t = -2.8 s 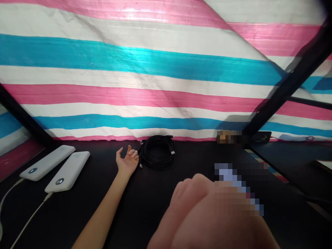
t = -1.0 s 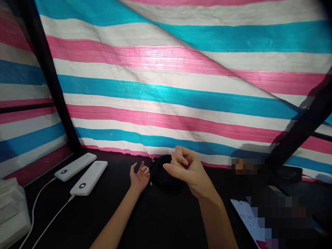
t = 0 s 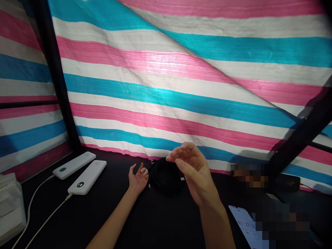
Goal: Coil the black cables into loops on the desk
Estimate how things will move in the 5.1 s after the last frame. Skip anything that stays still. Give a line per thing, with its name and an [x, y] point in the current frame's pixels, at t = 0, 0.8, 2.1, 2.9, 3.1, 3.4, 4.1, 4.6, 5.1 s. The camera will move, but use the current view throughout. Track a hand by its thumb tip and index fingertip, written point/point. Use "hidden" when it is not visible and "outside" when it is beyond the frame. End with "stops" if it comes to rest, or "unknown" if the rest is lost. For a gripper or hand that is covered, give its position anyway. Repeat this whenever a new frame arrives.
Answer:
right hand: [176, 161]/[181, 151] [183, 166]/[201, 156] [185, 151]/[185, 138] [182, 156]/[187, 140] [182, 158]/[187, 141] [182, 156]/[186, 141] [181, 157]/[187, 140] [182, 156]/[185, 138] [173, 162]/[182, 139]

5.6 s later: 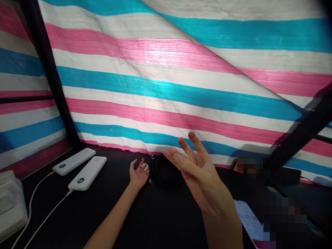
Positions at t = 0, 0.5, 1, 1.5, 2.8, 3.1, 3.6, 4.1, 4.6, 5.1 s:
right hand: [178, 156]/[187, 132] [178, 158]/[185, 135] [175, 160]/[180, 132] [176, 160]/[181, 137] [214, 148]/[223, 174] [211, 147]/[221, 171] [206, 144]/[217, 167] [193, 145]/[200, 138] [191, 146]/[201, 146] [189, 147]/[204, 154]

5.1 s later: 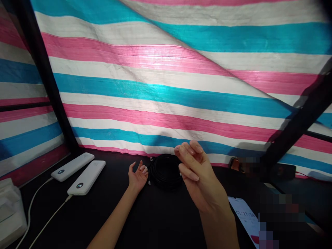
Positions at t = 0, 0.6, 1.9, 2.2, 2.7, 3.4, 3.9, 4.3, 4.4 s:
right hand: [181, 148]/[195, 154] [185, 148]/[195, 155] [168, 159]/[175, 144] [164, 160]/[171, 153] [172, 158]/[177, 140] [175, 164]/[180, 145] [166, 158]/[171, 140] [175, 143]/[178, 134] [179, 141]/[181, 134]

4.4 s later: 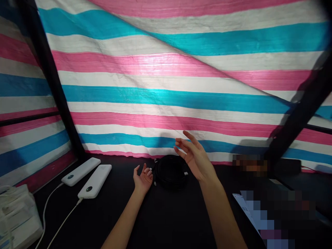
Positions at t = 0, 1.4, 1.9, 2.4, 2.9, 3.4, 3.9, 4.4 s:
right hand: [181, 140]/[183, 134] [195, 171]/[198, 167] [195, 173]/[197, 166] [196, 171]/[198, 167] [196, 172]/[198, 167] [195, 171]/[198, 167] [197, 169]/[197, 164] [195, 170]/[197, 164]

